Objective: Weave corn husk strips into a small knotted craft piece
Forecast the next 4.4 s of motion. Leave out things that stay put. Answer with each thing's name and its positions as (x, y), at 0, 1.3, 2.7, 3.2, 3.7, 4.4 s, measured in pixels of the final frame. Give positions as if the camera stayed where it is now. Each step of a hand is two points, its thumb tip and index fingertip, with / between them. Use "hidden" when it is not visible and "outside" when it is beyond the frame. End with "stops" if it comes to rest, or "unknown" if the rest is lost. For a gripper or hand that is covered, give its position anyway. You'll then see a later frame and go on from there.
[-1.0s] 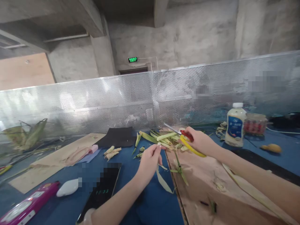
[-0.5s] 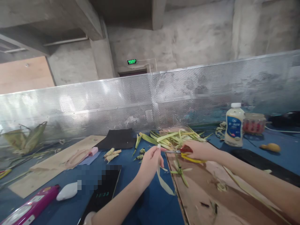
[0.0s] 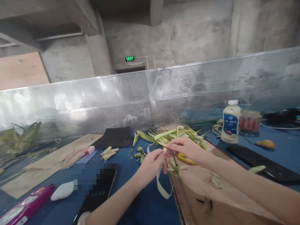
pale corn husk strip being woven: (158, 175) (159, 176) (163, 176) (167, 177) stops
left hand: (165, 151)/(172, 157) (166, 154)/(172, 163) (165, 154)/(165, 164) (166, 157)/(164, 164) (164, 156)/(163, 163) (164, 155)/(163, 162)
right hand: (168, 146)/(167, 152) (167, 153)/(166, 156) (168, 155)/(168, 159) (167, 157)/(169, 161) (166, 155)/(169, 159) (167, 155)/(168, 158)

